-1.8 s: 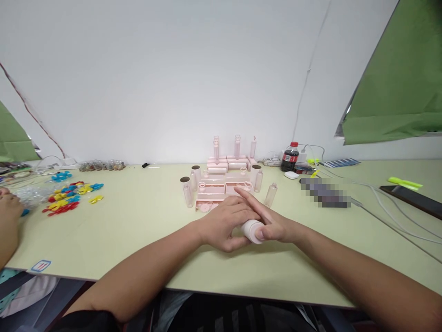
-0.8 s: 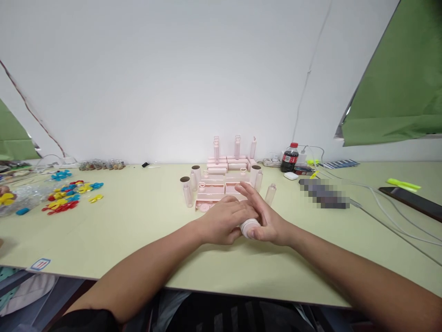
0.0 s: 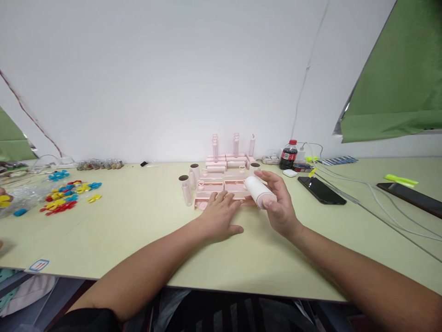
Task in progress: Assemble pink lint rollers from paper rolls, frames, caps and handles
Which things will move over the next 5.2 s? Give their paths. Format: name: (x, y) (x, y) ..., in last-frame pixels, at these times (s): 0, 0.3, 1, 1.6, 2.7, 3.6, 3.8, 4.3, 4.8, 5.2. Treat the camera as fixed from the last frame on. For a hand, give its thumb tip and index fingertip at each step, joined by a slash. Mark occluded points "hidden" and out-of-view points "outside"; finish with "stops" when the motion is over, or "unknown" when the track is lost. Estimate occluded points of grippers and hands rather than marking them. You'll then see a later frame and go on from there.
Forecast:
white paper roll with pink end caps: (259, 191) (258, 193) (325, 170) (335, 154) (253, 190) (252, 188) (249, 193) (242, 197) (249, 204) (246, 218)
pink roller frame: (243, 202) (243, 202) (251, 209) (248, 190) (241, 186) (242, 186) (238, 193) (236, 194) (243, 197) (238, 217)
left hand: (244, 231)/(242, 203) (246, 226)/(242, 207) (247, 231)/(243, 226) (251, 220)/(250, 220) (234, 209)/(248, 193) (244, 209)/(245, 207) (246, 215)/(244, 189) (247, 219)/(244, 181) (258, 239)/(255, 191) (241, 213)/(246, 187)
right hand: (264, 198)/(261, 175) (260, 200)/(258, 177) (331, 159)/(333, 158) (342, 151)/(342, 145) (257, 178)/(238, 187) (258, 182)/(240, 182) (253, 184)/(239, 184) (249, 187)/(230, 193) (256, 181)/(229, 192) (245, 196)/(231, 212)

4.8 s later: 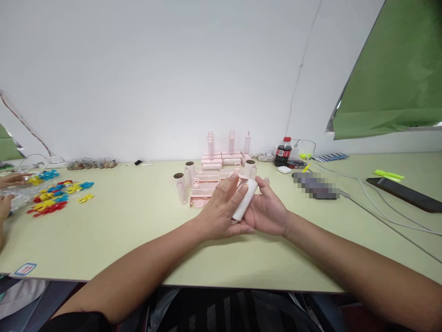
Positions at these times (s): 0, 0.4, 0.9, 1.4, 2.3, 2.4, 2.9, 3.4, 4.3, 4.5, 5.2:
white paper roll with pink end caps: (244, 200) (240, 214) (240, 222) (238, 228) (232, 221) (232, 222) (231, 222) (239, 201) (221, 206) (215, 202) (211, 199)
pink roller frame: (238, 194) (233, 213) (231, 222) (227, 230) (222, 222) (223, 222) (223, 222) (228, 203) (233, 207) (224, 203) (220, 199)
translucent pink handle: (267, 184) (267, 184) (267, 184) (267, 184) (267, 184) (267, 184) (267, 184) (267, 184) (264, 190) (252, 189) (237, 202)
left hand: (253, 235)/(249, 188) (236, 209)/(241, 184) (236, 208)/(244, 198) (237, 207)/(243, 206) (220, 192)/(235, 203) (220, 192)/(235, 204) (219, 189)/(229, 205) (220, 180)/(233, 185) (231, 190)/(232, 200) (225, 189)/(224, 193) (218, 186)/(219, 188)
right hand: (251, 178)/(224, 189) (240, 193)/(226, 209) (236, 198)/(228, 218) (234, 202)/(222, 224) (225, 232)/(225, 225) (225, 232)/(225, 225) (226, 232)/(228, 226) (240, 198)/(230, 210) (256, 192)/(262, 193) (247, 197)/(255, 200) (241, 210)/(229, 196)

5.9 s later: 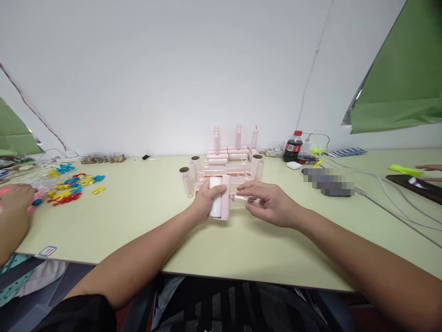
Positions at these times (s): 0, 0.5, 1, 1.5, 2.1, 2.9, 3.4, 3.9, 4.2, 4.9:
white paper roll with pink end caps: (215, 196) (218, 200) (220, 203) (220, 198) (208, 189) (210, 191) (212, 193) (212, 194) (212, 194) (223, 149)
pink roller frame: (225, 197) (227, 201) (229, 204) (230, 198) (219, 188) (221, 190) (221, 193) (221, 194) (222, 194) (230, 156)
translucent pink handle: (244, 198) (247, 200) (248, 203) (254, 197) (241, 181) (244, 185) (245, 192) (245, 194) (246, 193) (250, 172)
left hand: (228, 186)/(225, 183) (231, 188)/(227, 184) (234, 190)/(227, 186) (233, 186)/(224, 183) (218, 176)/(216, 176) (221, 178)/(218, 177) (225, 181)/(221, 178) (225, 181)/(220, 178) (225, 181)/(221, 178) (229, 181)/(231, 184)
right hand: (248, 204)/(235, 198) (244, 205)/(236, 199) (245, 199)/(239, 190) (265, 172)/(254, 168) (257, 173)/(253, 170) (263, 180)/(264, 179) (258, 185)/(247, 190) (259, 176)/(258, 197) (261, 174)/(259, 196) (262, 172)/(251, 166)

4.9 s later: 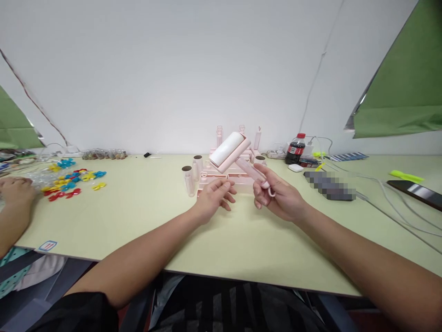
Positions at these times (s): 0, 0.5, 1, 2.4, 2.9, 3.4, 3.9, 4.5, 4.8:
white paper roll with pink end caps: (227, 148) (206, 163) (215, 161) (250, 172) (257, 182) (257, 180) (253, 177) (250, 174) (221, 154)
pink roller frame: (233, 156) (214, 171) (221, 171) (245, 182) (251, 190) (250, 189) (248, 188) (244, 185) (222, 166)
translucent pink handle: (253, 172) (232, 188) (232, 192) (231, 204) (234, 206) (234, 206) (232, 206) (230, 207) (225, 194)
translucent roller cover: (242, 188) (242, 188) (242, 188) (275, 151) (265, 165) (263, 166) (256, 174) (252, 171) (221, 153)
left hand: (232, 181)/(233, 184) (231, 184)/(227, 190) (236, 187)/(233, 189) (239, 197)/(237, 201) (244, 205)/(240, 207) (242, 203)/(240, 205) (242, 203)/(238, 205) (241, 198)/(236, 201) (229, 182)/(227, 183)
right hand: (265, 173)/(253, 167) (239, 202)/(240, 215) (233, 211)/(242, 224) (286, 162)/(281, 157) (277, 172)/(273, 163) (276, 174)/(271, 164) (268, 182)/(257, 169) (263, 181)/(252, 167) (246, 197)/(240, 195)

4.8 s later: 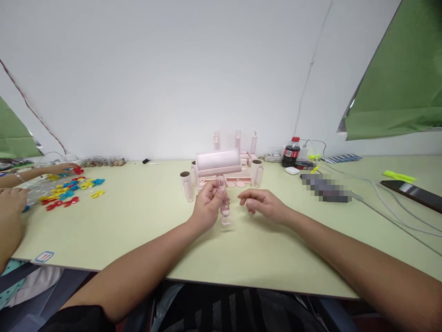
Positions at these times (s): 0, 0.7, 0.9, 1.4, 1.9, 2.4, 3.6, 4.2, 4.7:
white paper roll with pink end caps: (218, 160) (237, 135) (244, 144) (234, 159) (236, 160) (234, 161) (238, 163) stops
pink roller frame: (220, 171) (238, 144) (245, 150) (235, 163) (237, 163) (234, 158) (238, 159) stops
translucent pink handle: (224, 198) (242, 167) (250, 164) (246, 155) (246, 154) (237, 143) stops
translucent roller cover: (218, 159) (237, 133) (244, 142) (234, 158) (236, 159) (234, 161) (238, 164) stops
white paper roll: (186, 184) (186, 184) (186, 184) (186, 184) (186, 184) (186, 184) (185, 182) (184, 179) (256, 189)
left hand: (227, 187)/(225, 188) (241, 205)/(240, 186) (243, 207)/(241, 194) (245, 212)/(247, 204) (245, 213)/(247, 211) (244, 216)/(246, 213) (195, 168)/(198, 170) (183, 169)/(180, 169) (233, 200)/(230, 207)
right hand: (245, 201)/(239, 199) (241, 189)/(243, 200) (250, 161)/(251, 165) (244, 146)/(244, 146) (246, 145)/(246, 146) (240, 145)/(241, 143) (237, 154)/(237, 146) (229, 228)/(224, 224) (255, 184)/(245, 181)

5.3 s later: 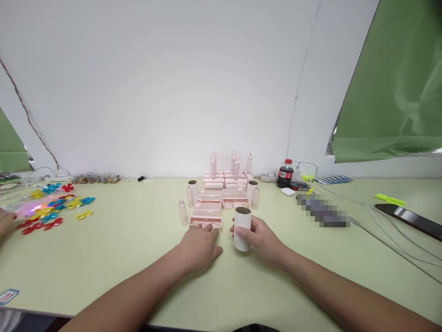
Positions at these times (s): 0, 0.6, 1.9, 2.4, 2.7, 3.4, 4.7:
white paper roll: (242, 230) (240, 235) (240, 248) (240, 244) (241, 245) (241, 243) (245, 237)
round pink end cap: (215, 229) (214, 227) (232, 226) (235, 219) (237, 221) (235, 220) (242, 213)
left hand: (222, 248)/(217, 240) (219, 240)/(217, 239) (230, 227)/(228, 225) (233, 236)/(228, 207) (235, 245)/(239, 221) (207, 230)/(218, 217) (220, 240)/(217, 235)
right hand: (233, 227)/(233, 226) (231, 238)/(234, 235) (229, 252)/(229, 244) (230, 242)/(231, 239) (229, 241)/(230, 236) (230, 241)/(234, 238) (238, 222)/(238, 226)

